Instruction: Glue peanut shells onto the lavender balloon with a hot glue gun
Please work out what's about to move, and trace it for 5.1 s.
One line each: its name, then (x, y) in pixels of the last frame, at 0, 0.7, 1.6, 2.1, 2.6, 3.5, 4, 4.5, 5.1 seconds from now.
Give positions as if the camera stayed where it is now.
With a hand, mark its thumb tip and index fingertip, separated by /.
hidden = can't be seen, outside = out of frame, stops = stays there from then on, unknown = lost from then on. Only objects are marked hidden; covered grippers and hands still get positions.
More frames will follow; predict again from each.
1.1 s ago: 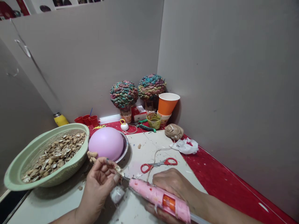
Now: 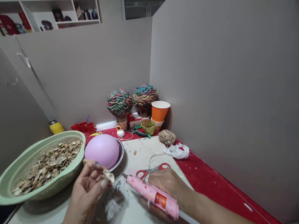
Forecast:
pink hot glue gun: (153, 195) (148, 166) (152, 164) (152, 164) (152, 164) (152, 164) (152, 164) (152, 164) hidden
peanut shell: (108, 175) (39, 164) (63, 152) (90, 150) (90, 149) (89, 147) (89, 144) hidden hidden
left hand: (108, 177)/(100, 169) (35, 170)/(22, 161) (59, 153)/(54, 148) (90, 156)/(91, 151) (96, 152)/(100, 151) (86, 146)/(87, 138) (90, 150)/(87, 135) (99, 152)/(102, 140) (104, 158)/(105, 142)
right hand: (143, 197)/(154, 196) (146, 165)/(138, 147) (105, 160)/(94, 135) (107, 163)/(98, 135) (108, 161)/(98, 134) (108, 161)/(99, 134) (110, 158)/(103, 131) (112, 159)/(103, 132) (110, 154)/(112, 149)

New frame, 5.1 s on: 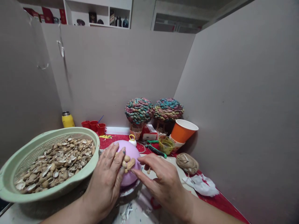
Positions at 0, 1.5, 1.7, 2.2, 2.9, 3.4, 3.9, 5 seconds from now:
left hand: (121, 169)/(127, 152) (122, 168)/(124, 153) (121, 167)/(124, 153) (123, 171)/(123, 152) (123, 177)/(123, 152) (123, 175)/(124, 153) (126, 179)/(123, 153) (122, 168)/(119, 146)
right hand: (135, 170)/(136, 164) (133, 172)/(127, 166) (133, 172)/(126, 166) (142, 171)/(134, 166) (133, 171)/(129, 162) (133, 171)/(127, 163) (136, 170)/(129, 162) (133, 159)/(129, 141)

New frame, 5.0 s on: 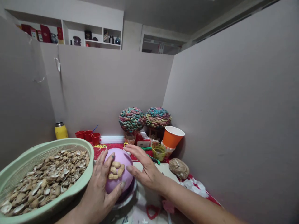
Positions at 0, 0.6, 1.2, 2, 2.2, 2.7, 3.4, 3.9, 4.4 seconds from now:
pink hot glue gun: (168, 205) (168, 205) (168, 205) (168, 205) (168, 205) (168, 205) (168, 205) (168, 205) (171, 195)
lavender balloon: (118, 170) (120, 170) (121, 168) (122, 171) (121, 172) (123, 174) stops
left hand: (117, 178)/(114, 156) (115, 171)/(114, 151) (114, 171)/(110, 150) (115, 162)/(110, 147) (110, 169)/(113, 156) (110, 176)/(121, 176) (108, 178)/(117, 177) (112, 173)/(117, 154) (109, 171)/(113, 156)
right hand: (127, 168)/(124, 150) (122, 172)/(118, 149) (127, 153)/(124, 142) (123, 149)/(123, 148) (124, 152)/(122, 144) (119, 153)/(111, 148) (118, 154)/(112, 149) (121, 153)/(114, 148) (175, 190)/(170, 184)

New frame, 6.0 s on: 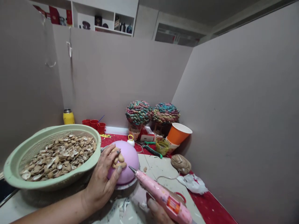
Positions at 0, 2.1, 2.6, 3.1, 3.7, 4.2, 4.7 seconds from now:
pink hot glue gun: (163, 196) hidden (157, 196) (161, 187) (164, 179) (170, 185) (170, 185)

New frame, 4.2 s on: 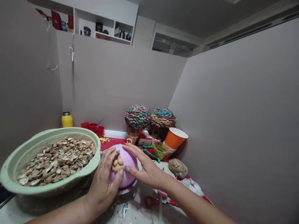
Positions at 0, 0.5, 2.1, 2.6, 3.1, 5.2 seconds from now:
pink hot glue gun: (163, 195) (163, 195) (163, 195) (163, 195) (163, 195) (203, 172)
lavender balloon: (121, 166) (122, 166) (116, 173) (119, 171) stops
left hand: (119, 168)/(119, 152) (118, 168)/(119, 152) (120, 187)/(105, 151) unknown
right hand: (126, 168)/(122, 147) (125, 167)/(122, 148) (145, 165)/(143, 164) (161, 171)/(163, 188) (198, 210)/(175, 206) (194, 174)/(191, 179)

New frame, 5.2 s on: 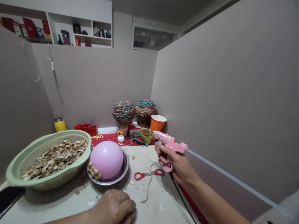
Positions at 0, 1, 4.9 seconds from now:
pink hot glue gun: (170, 145) (137, 146) hidden
lavender balloon: (107, 161) (110, 159) (112, 170)
left hand: (131, 210)/(135, 211) (111, 160)/(105, 137) (52, 148)/(53, 146)
right hand: (158, 146)/(159, 151) (128, 148)/(126, 149) unknown

